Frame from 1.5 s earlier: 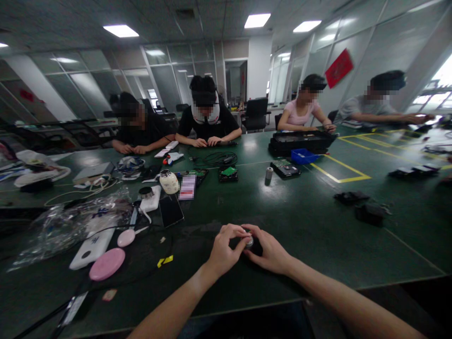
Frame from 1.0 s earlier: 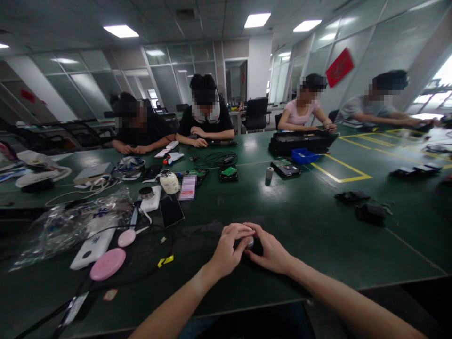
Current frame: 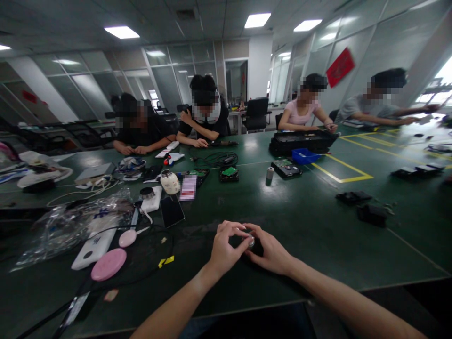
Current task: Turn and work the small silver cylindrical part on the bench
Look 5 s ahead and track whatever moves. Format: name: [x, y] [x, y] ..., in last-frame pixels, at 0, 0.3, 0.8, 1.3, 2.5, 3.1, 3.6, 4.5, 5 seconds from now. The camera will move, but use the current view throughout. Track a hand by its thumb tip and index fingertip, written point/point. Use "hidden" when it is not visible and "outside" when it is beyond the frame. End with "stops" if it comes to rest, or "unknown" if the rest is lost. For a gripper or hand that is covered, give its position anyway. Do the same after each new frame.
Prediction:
left hand: [250, 239]/[245, 230] [231, 223]/[227, 220] [234, 225]/[231, 223] [250, 240]/[247, 235] [251, 239]/[248, 230] [253, 244]/[253, 238] [245, 236]/[242, 237] [232, 225]/[230, 221] [249, 235]/[246, 232]

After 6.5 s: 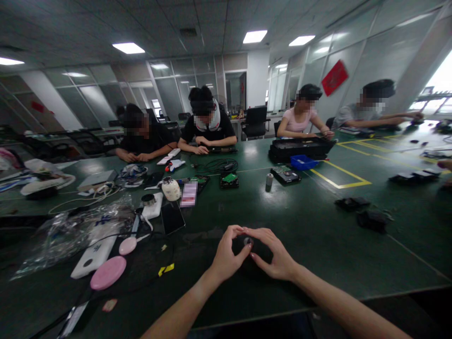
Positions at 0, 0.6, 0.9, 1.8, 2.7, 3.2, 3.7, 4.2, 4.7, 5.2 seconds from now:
left hand: [249, 245]/[245, 231] [253, 252]/[252, 240] [251, 252]/[250, 239] [248, 257]/[248, 240] [248, 255]/[244, 238] [252, 255]/[247, 242] stops
right hand: [255, 254]/[246, 233] [258, 248]/[252, 242] [254, 255]/[246, 238] [255, 255]/[247, 243] [250, 257]/[240, 246] [258, 238]/[248, 229] [263, 235]/[254, 228] [265, 232]/[257, 228] [254, 242]/[249, 239] [251, 242]/[247, 240]

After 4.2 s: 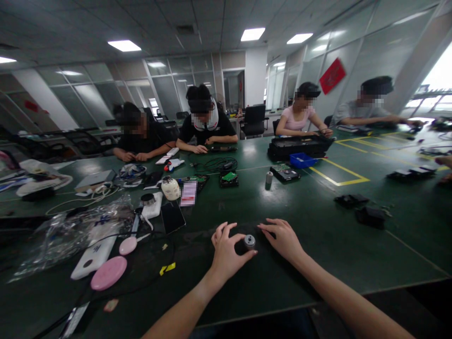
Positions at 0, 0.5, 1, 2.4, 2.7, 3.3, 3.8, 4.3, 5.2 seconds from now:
right hand: [265, 230]/[258, 226] [255, 240]/[251, 236] [252, 240]/[248, 238] [254, 249]/[243, 242] [256, 244]/[247, 240] [253, 242]/[249, 239] [253, 243]/[249, 240] [264, 229]/[261, 227] [255, 244]/[251, 242]

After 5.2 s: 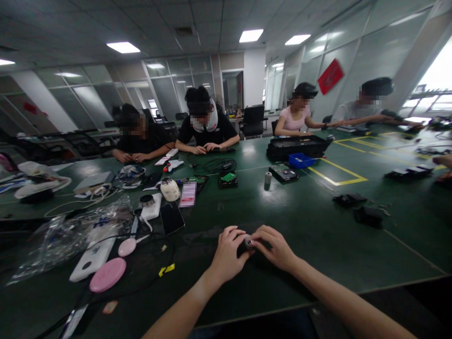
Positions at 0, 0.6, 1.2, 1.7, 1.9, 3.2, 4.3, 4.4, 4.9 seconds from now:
left hand: [251, 252]/[252, 238] [250, 253]/[252, 239] [248, 250]/[250, 239] [246, 253]/[253, 236] [246, 249]/[251, 236] [245, 235]/[247, 233] stops

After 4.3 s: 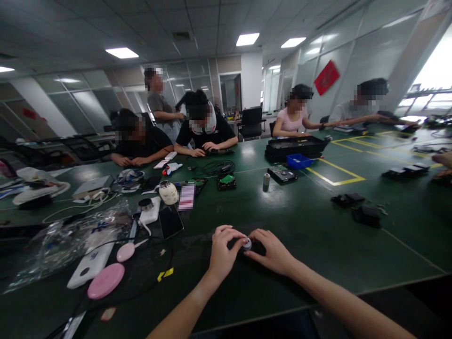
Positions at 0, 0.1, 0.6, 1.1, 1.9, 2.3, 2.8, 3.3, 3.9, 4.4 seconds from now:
left hand: [244, 238]/[246, 238] [243, 239]/[246, 238] [244, 239]/[246, 239] [245, 241]/[250, 239] [246, 243]/[250, 234] [247, 241]/[245, 232] [243, 237]/[245, 236] [222, 228]/[220, 226] [236, 232]/[230, 227] [246, 242]/[242, 237]

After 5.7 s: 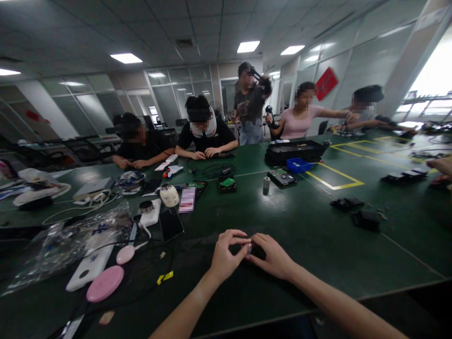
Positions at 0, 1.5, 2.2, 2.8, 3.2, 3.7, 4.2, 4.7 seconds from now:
left hand: [248, 245]/[249, 242] [236, 234]/[232, 229] [246, 247]/[245, 242] [249, 256]/[244, 232] [246, 256]/[244, 234] [246, 256]/[244, 233] [249, 259]/[247, 238] [249, 258]/[244, 235]
right hand: [248, 256]/[248, 248] [247, 258]/[248, 247] [248, 257]/[248, 247] [255, 252]/[242, 243] [252, 257]/[241, 244] [250, 252]/[241, 239] [251, 246]/[249, 245] [261, 239]/[259, 237]

